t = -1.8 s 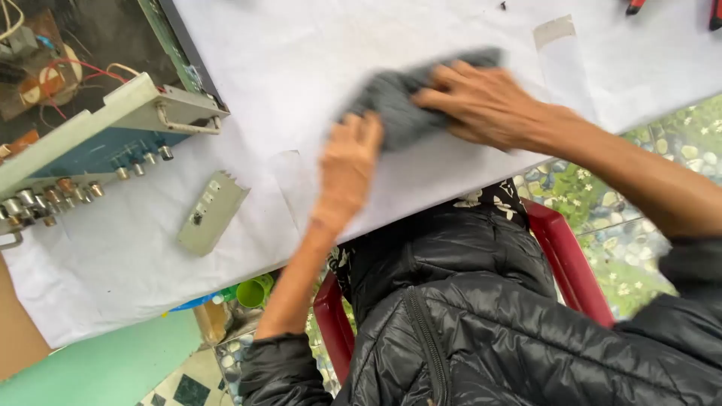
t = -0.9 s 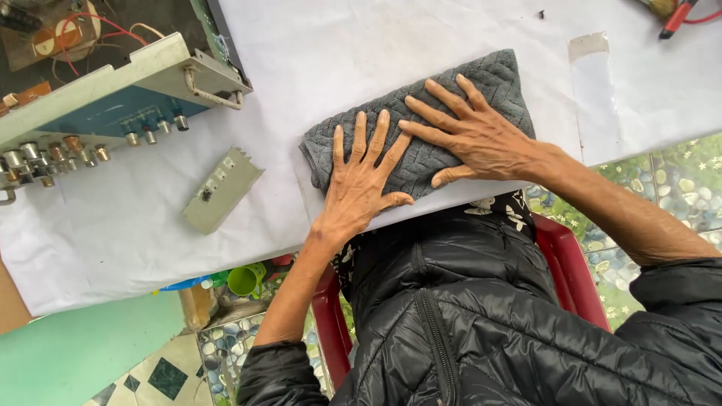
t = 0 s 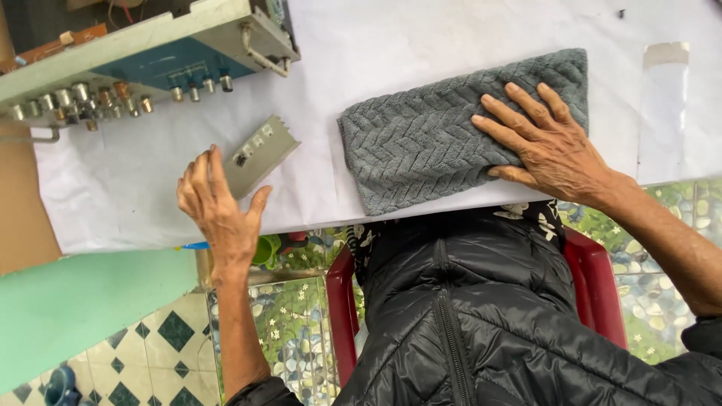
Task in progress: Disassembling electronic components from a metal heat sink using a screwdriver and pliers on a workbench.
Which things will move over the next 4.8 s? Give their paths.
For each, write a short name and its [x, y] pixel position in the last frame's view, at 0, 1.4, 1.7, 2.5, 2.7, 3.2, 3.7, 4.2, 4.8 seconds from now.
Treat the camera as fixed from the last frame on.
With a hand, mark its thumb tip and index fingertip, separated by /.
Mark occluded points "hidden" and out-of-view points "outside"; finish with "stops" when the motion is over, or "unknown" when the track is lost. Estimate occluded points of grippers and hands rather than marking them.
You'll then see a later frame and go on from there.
aluminium heat sink: [257, 158] outside outside outside outside outside outside outside outside
left hand: [272, 183]/[213, 150] outside outside outside outside outside outside outside outside
right hand: [489, 171]/[475, 117] outside outside outside outside outside outside [655, 9]/outside outside

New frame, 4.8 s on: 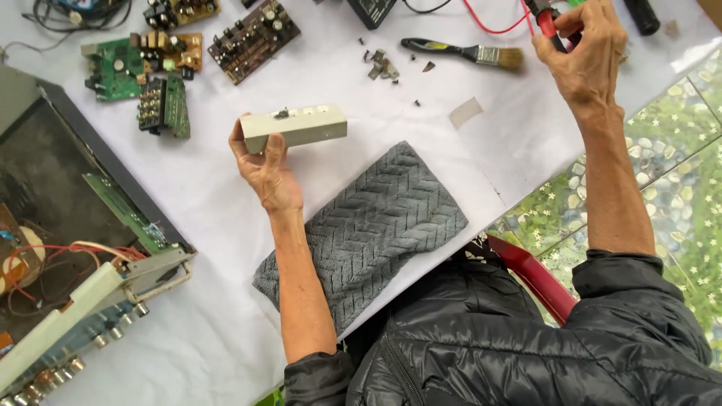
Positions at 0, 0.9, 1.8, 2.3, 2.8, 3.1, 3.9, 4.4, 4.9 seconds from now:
aluminium heat sink: [294, 127] [288, 129] [289, 129] [302, 121] [310, 122] [309, 123] [304, 134] [303, 102] [307, 131]
red and black pliers: [546, 20] [565, 35] stops
clear-handled tester screwdriver: hidden hidden [617, 5] [511, 43] [350, 102] [347, 103] [379, 231] [388, 254] [351, 128]
left hand: [277, 136]/[243, 119] [266, 137]/[242, 119] [267, 139]/[246, 117] [286, 137]/[248, 110] [298, 137]/[258, 104] [299, 140]/[260, 104] [285, 148]/[251, 123] [272, 130]/[228, 84] [251, 128]/[277, 89]
right hand: [538, 35]/[562, 31] [612, 3]/[620, 12] [600, 24]/[610, 19] [589, 14]/[574, 30] [363, 106]/[353, 92] [358, 105]/[351, 98] [386, 248]/[381, 221] [395, 267]/[382, 240] [366, 128]/[356, 115]

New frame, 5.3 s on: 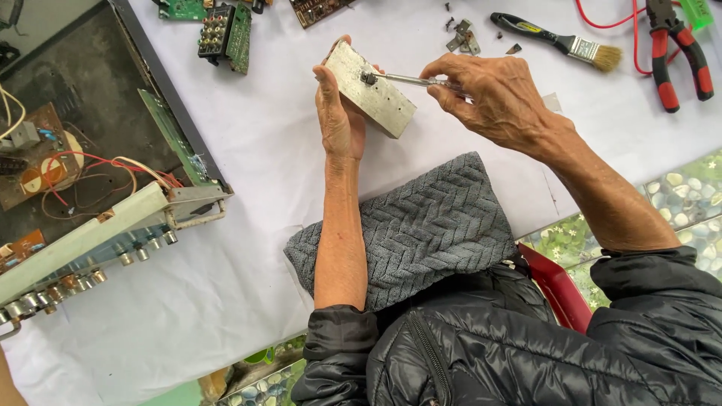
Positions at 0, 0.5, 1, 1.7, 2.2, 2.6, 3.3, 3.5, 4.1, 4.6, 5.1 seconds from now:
clear-handled tester screwdriver: [430, 82] [428, 80] [425, 81] [431, 64] [426, 70] [425, 72] [422, 70] [424, 72] [425, 77] [427, 75] [421, 92]
left hand: [314, 70]/[349, 39] [315, 71]/[349, 40] [316, 71]/[348, 41] [329, 70]/[347, 36] [329, 74]/[340, 34] [327, 74]/[342, 39] [323, 70]/[350, 43] [324, 71]/[354, 45] [328, 71]/[353, 41] [336, 72]/[350, 39] [325, 73]/[350, 44]
right hand: [435, 88]/[427, 75] [433, 84]/[423, 72] [430, 85]/[422, 73] [432, 65]/[435, 61] [420, 74]/[428, 84] [419, 76]/[421, 97] [437, 62]/[432, 58] [426, 77]/[435, 62] [418, 83]/[425, 97] [427, 83]/[425, 84] [421, 93]/[412, 104]

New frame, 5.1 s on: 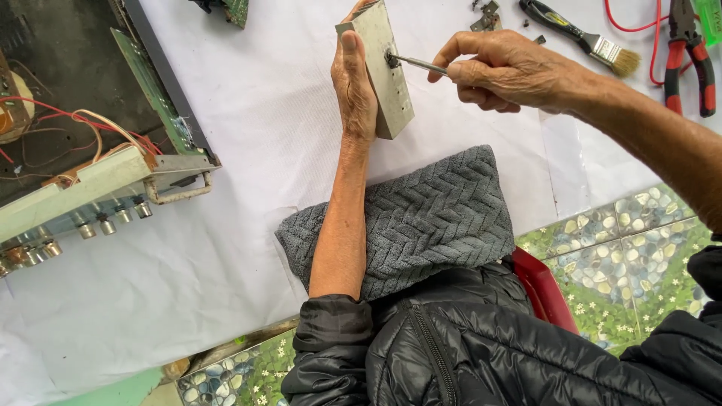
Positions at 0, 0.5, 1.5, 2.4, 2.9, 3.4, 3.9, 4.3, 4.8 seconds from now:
aluminium heat sink: [378, 69] [380, 69] [379, 69] [382, 74] [382, 76] [385, 78] [388, 80] [380, 69] [375, 64]
clear-handled tester screwdriver: [447, 71] [448, 72] [447, 67] [452, 64] [446, 60] [445, 60] [437, 50] [443, 59] [452, 55]
left hand: [345, 34]/[371, 5] [343, 36]/[380, 9] [343, 33]/[377, 8] [358, 41]/[381, 5] [354, 39]/[367, 5] [352, 42]/[382, 53] [353, 52]/[380, 55] [344, 40]/[369, 13] [334, 46]/[372, 24]
right hand: [448, 72]/[434, 83] [449, 69]/[433, 86] [449, 66]/[436, 72] [439, 66]/[452, 102] [434, 65]/[471, 73] [439, 65]/[476, 63] [438, 64]/[477, 58] [434, 65]/[457, 70] [453, 63]/[452, 46]

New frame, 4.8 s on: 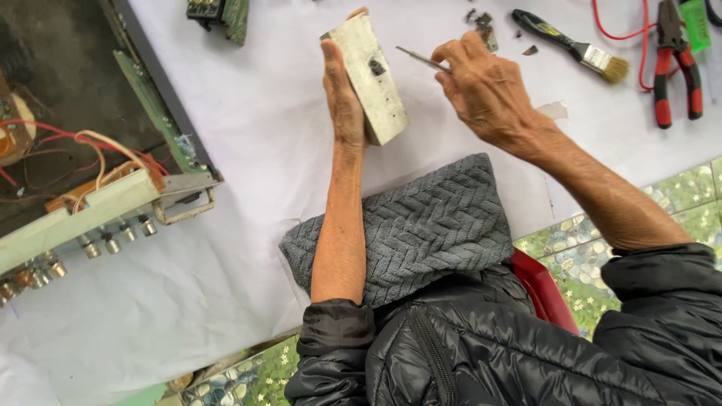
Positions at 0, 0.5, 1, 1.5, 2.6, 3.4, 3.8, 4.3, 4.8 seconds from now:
red and black pliers: [673, 59] [675, 56] [676, 54] [589, 75] [449, 77] [441, 77] [445, 78] [451, 75] [452, 72]
clear-handled tester screwdriver: [442, 67] [440, 95] stops
left hand: [327, 64]/[363, 39] [320, 52]/[355, 12] [321, 46]/[358, 14] [324, 43]/[361, 11] [344, 49]/[364, 14] [338, 51]/[357, 18] [348, 53]/[357, 17] [357, 56]/[357, 14] [354, 52]/[358, 15]
right hand: [443, 74]/[442, 58] [644, 37]/[646, 22] [653, 94]/[689, 51] [608, 90]/[587, 77] [466, 126]/[477, 96] [463, 119]/[472, 88] [472, 123]/[462, 69] [485, 94]/[467, 61] [476, 98]/[460, 57]

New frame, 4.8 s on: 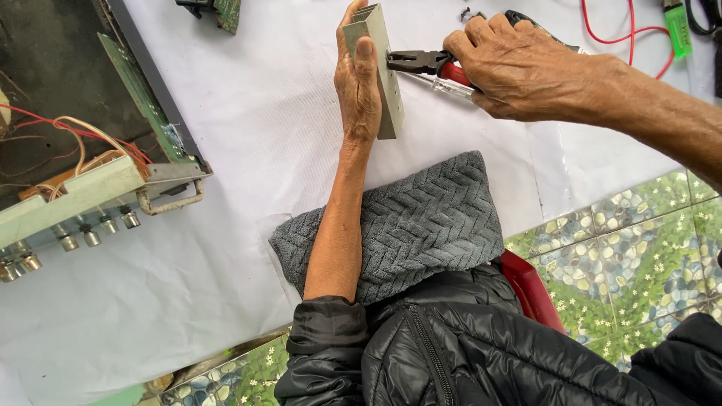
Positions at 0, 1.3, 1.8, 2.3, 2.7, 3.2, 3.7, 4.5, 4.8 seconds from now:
aluminium heat sink: [377, 71] [372, 76] [368, 77] [364, 71] [360, 67] [351, 63] [349, 67] [373, 66] [376, 67]
red and black pliers: [453, 67] hidden hidden [433, 47] [417, 66] [452, 33] [548, 40] [447, 103] [452, 97]
left hand: [359, 41]/[362, 4] [330, 31]/[388, 19] [330, 38]/[378, 29] [321, 33]/[369, 24] [320, 34]/[360, 16] [301, 34]/[356, 24] [299, 35]/outside [349, 40]/outside [355, 43]/outside

